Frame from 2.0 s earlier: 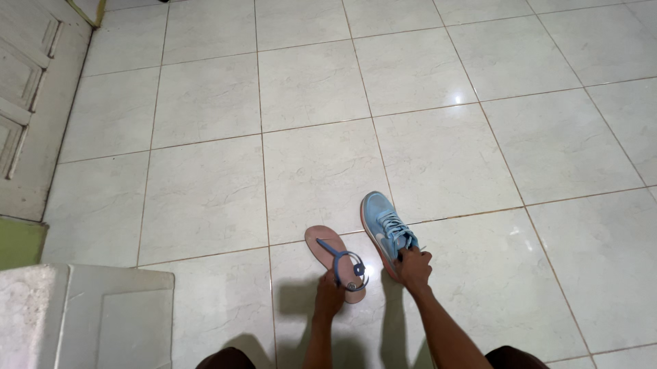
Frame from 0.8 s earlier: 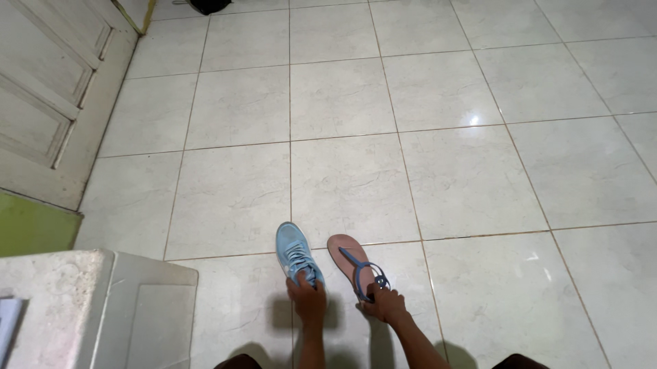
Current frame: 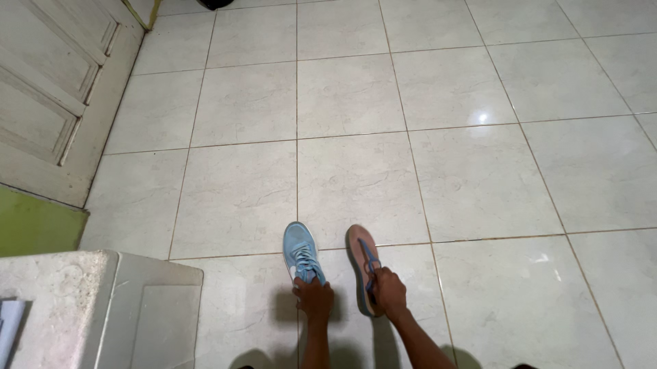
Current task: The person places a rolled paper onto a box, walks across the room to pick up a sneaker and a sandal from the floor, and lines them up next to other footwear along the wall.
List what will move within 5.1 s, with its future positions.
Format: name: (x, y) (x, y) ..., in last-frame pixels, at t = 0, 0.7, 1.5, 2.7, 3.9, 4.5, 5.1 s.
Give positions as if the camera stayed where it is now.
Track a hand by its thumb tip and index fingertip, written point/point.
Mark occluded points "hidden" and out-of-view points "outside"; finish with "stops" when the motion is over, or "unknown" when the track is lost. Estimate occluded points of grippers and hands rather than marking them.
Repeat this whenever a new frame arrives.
light blue sneaker: (304, 260) (331, 256) (502, 249) (654, 68) outside outside outside
pink sandal with blue straps: (365, 269) (456, 274) outside outside outside outside outside
left hand: (326, 284)/(314, 281) (348, 304)/(336, 298) (521, 338)/(472, 305) outside/(623, 135) outside outside outside
right hand: (372, 277)/(374, 278) (464, 288)/(461, 285) outside outside outside outside outside

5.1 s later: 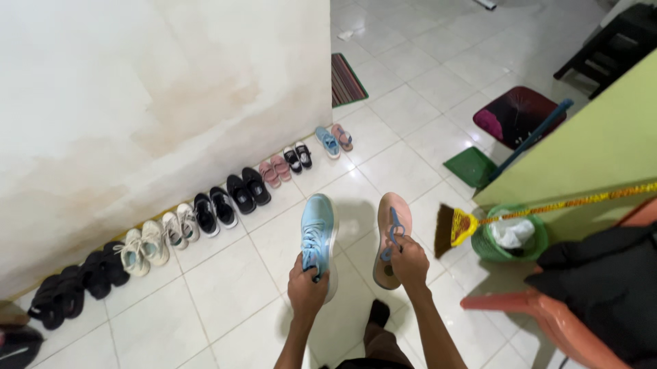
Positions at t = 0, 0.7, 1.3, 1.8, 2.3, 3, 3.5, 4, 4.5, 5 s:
light blue sneaker: (317, 244) (326, 187) (318, 148) (315, 139) (315, 126) (309, 122) (310, 136) (307, 157) (305, 165) (310, 169)
pink sandal with blue straps: (391, 240) (388, 169) (379, 132) (381, 111) (376, 94) (360, 88) (357, 103) (350, 129) (347, 143) (352, 148)
left hand: (327, 273)/(318, 274) (341, 208)/(331, 209) (333, 168)/(324, 169) (332, 153)/(323, 156) (333, 136)/(325, 140) (327, 132)/(321, 136) (327, 143)/(322, 145) (321, 164)/(316, 165) (318, 170)/(314, 172) (319, 175)/(315, 176)
right hand: (391, 243)/(390, 237) (389, 172)/(388, 171) (383, 134)/(382, 134) (381, 110)/(383, 110) (379, 95)/(377, 95) (363, 89)/(363, 91) (359, 104)/(359, 105) (351, 129)/(352, 130) (348, 144)/(349, 145) (353, 151)/(353, 151)

